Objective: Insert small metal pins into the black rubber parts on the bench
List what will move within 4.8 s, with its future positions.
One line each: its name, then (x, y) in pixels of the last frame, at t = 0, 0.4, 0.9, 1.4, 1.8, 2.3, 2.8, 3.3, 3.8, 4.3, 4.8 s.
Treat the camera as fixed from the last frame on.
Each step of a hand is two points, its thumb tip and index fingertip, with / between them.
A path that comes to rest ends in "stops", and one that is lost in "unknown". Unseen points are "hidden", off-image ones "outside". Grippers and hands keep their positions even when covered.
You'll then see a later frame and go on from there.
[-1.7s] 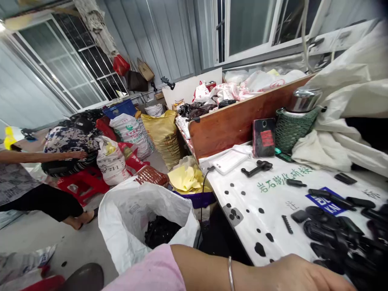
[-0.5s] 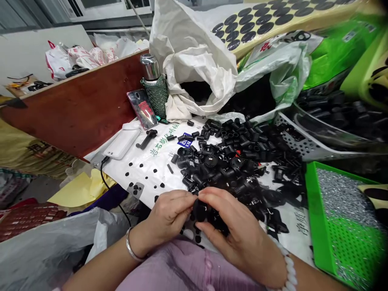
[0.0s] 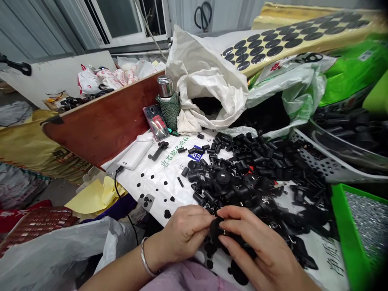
black rubber disc part: (216, 231) (248, 217) (245, 211) (223, 225) (224, 221) (219, 218) (224, 219) (228, 224) (230, 221) (225, 224) (223, 220)
black plastic sleeve: (181, 150) (183, 149) (195, 176) (211, 217) (210, 214) (204, 208) (205, 212) (208, 216) (214, 214) (210, 209) hidden
left hand: (210, 227)/(223, 230) (186, 156)/(187, 149) (190, 177)/(191, 171) (212, 221)/(219, 216) (215, 212)/(214, 210) (209, 207)/(209, 209) (212, 216)/(212, 214) (216, 217)/(218, 217) (221, 214)/(220, 211) (211, 200)/(225, 201) (214, 215)/(229, 198)
right hand: (230, 237)/(221, 231) (256, 223)/(256, 213) (256, 214)/(254, 207) (241, 229)/(228, 224) (241, 229)/(227, 225) (231, 230)/(221, 211) (226, 222)/(221, 215) (234, 237)/(224, 207) (231, 233)/(226, 207) (222, 239)/(221, 206) (223, 214)/(230, 257)

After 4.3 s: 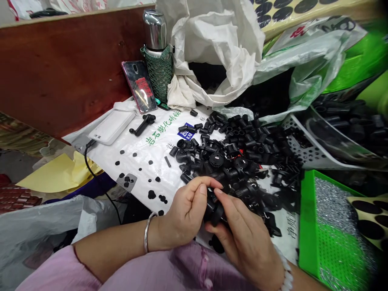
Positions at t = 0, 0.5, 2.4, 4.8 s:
black rubber disc part: hidden hidden (178, 164) (186, 148)
left hand: (204, 184)/(218, 186) (206, 201)/(225, 184) (173, 163)/(167, 152) (183, 146)/(189, 140)
right hand: (212, 224)/(214, 192) (218, 200)/(218, 240) (307, 197)/(302, 191) (248, 228)/(235, 212)

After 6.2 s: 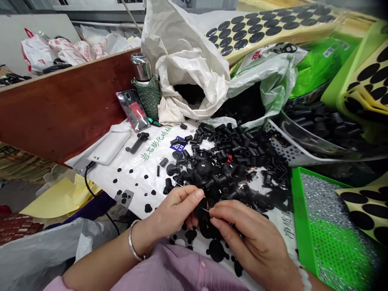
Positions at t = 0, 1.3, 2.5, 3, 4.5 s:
black rubber disc part: (201, 209) (205, 214) (211, 224) (209, 218) (232, 208)
small metal pin: (206, 210) (208, 209) (215, 222) (212, 211) hidden
left hand: (203, 190)/(206, 205) (198, 211)/(207, 214) (203, 218)/(212, 222) (202, 211)/(211, 215) (166, 161)/(163, 161)
right hand: (218, 220)/(209, 213) (215, 213)/(210, 212) (213, 238)/(214, 208) (217, 230)/(216, 204) (242, 218)/(238, 205)

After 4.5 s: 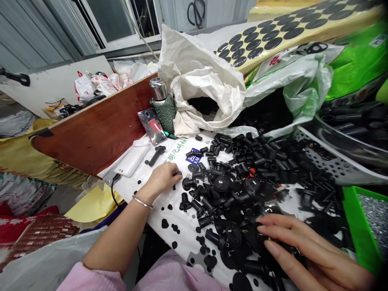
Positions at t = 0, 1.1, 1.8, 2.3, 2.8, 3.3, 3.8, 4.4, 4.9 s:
black rubber disc part: (257, 237) hidden (232, 242) (225, 239) (220, 247) (217, 235) (223, 230) (225, 233) (226, 223)
black plastic sleeve: hidden (194, 151) (211, 223) (214, 231) (211, 242) (211, 228) (216, 229) (217, 231) (218, 222)
left hand: (182, 175)/(178, 174) (190, 156)/(191, 153) (210, 229)/(222, 221) (212, 230)/(221, 226) (209, 237)/(224, 240) (209, 226)/(223, 227) (213, 227)/(225, 227) (215, 229)/(226, 228) (213, 228)/(222, 217)

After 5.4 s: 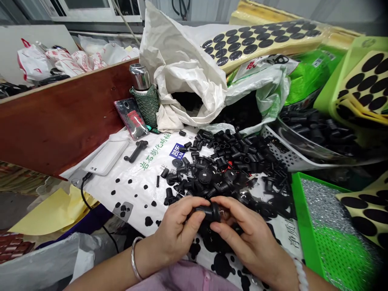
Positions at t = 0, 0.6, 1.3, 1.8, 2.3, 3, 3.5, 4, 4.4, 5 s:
black rubber disc part: (215, 213) (207, 226) hidden hidden hidden hidden hidden hidden hidden hidden
black rubber disc part: hidden hidden hidden hidden hidden hidden (178, 159) (175, 154) (188, 191) (202, 216)
small metal pin: hidden hidden hidden hidden hidden hidden hidden hidden (280, 198) (252, 225)
left hand: (199, 214)/(208, 205) (198, 204)/(198, 225) (177, 181)/(179, 190) (180, 150)/(179, 151) (186, 148)/(184, 146) (183, 151)/(180, 148) (173, 157)/(173, 154) (174, 157)/(173, 156) (189, 194)/(186, 192) (208, 220)/(198, 210)
right hand: (216, 220)/(211, 203) (210, 234)/(203, 210) (240, 209)/(227, 192) unknown

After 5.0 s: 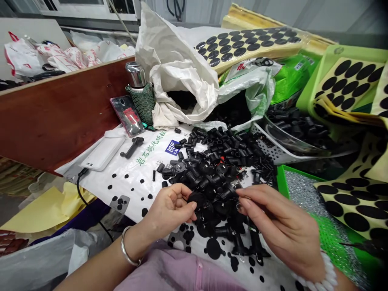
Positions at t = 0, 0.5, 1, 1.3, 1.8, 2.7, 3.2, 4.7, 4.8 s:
black rubber disc part: (196, 202) (195, 198) (191, 195) (194, 205) (201, 205) (201, 210) (205, 220) (204, 214) (203, 213)
small metal pin: (238, 205) (213, 237) (207, 211) (205, 199) hidden hidden hidden hidden hidden
left hand: (201, 205)/(192, 198) (200, 200)/(197, 190) (193, 196)/(193, 189) (195, 204)/(201, 198) (197, 213)/(206, 199) (204, 218)/(208, 212) (198, 214)/(206, 220) (197, 210)/(207, 213) (195, 210)/(205, 215)
right hand: (246, 203)/(237, 192) (215, 225)/(203, 218) (198, 275)/(195, 290) (218, 208)/(206, 199) (211, 216)/(201, 209) (214, 216)/(205, 214) (212, 227)/(202, 203) (217, 216)/(207, 211) (218, 214)/(207, 210)

